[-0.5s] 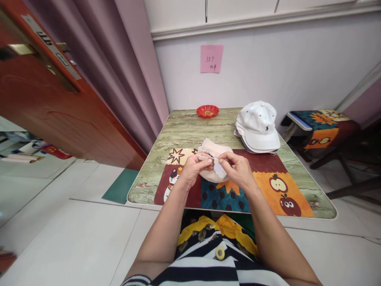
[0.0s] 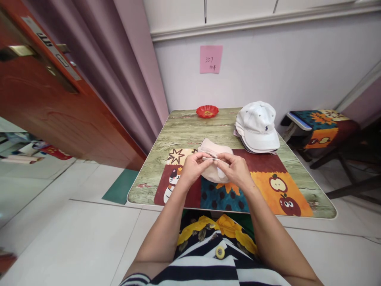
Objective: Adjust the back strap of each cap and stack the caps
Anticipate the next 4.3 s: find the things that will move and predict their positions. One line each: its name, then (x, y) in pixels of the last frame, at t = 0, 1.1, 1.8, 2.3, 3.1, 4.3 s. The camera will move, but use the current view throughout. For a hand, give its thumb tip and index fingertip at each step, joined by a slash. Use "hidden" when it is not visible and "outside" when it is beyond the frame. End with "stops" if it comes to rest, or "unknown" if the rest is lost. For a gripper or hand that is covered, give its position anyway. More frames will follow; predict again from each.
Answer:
pale beige baseball cap: (215, 160) (212, 161) (217, 162) (215, 162) (216, 173) (210, 150)
left hand: (214, 161)/(212, 159) (204, 159)/(201, 163) (192, 162)/(198, 149) (185, 143)/(189, 140) (176, 149)/(206, 143) (187, 132)/(200, 127)
right hand: (216, 162)/(215, 160) (223, 163)/(220, 157) (237, 164)/(230, 153) (240, 147)/(233, 147) (245, 155)/(227, 150) (234, 165)/(226, 163)

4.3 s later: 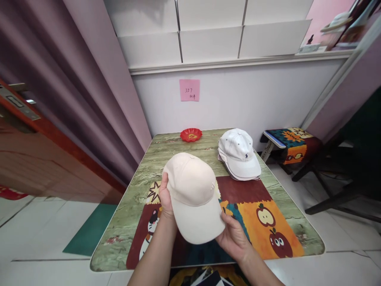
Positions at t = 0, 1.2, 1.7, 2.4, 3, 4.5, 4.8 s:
pale beige baseball cap: (193, 195) (241, 148) (238, 146) (238, 151) stops
left hand: (168, 173)/(181, 166) (199, 198)/(202, 198) (199, 199)/(202, 199) (199, 201)/(203, 201) (200, 202)/(203, 203) (196, 158)/(191, 135) (192, 160)/(188, 133)
right hand: (220, 210)/(212, 205) (256, 165)/(263, 166) (231, 157)/(258, 145) (235, 165)/(255, 157) (210, 195)/(207, 189) (205, 157)/(206, 133) (209, 156)/(206, 129)

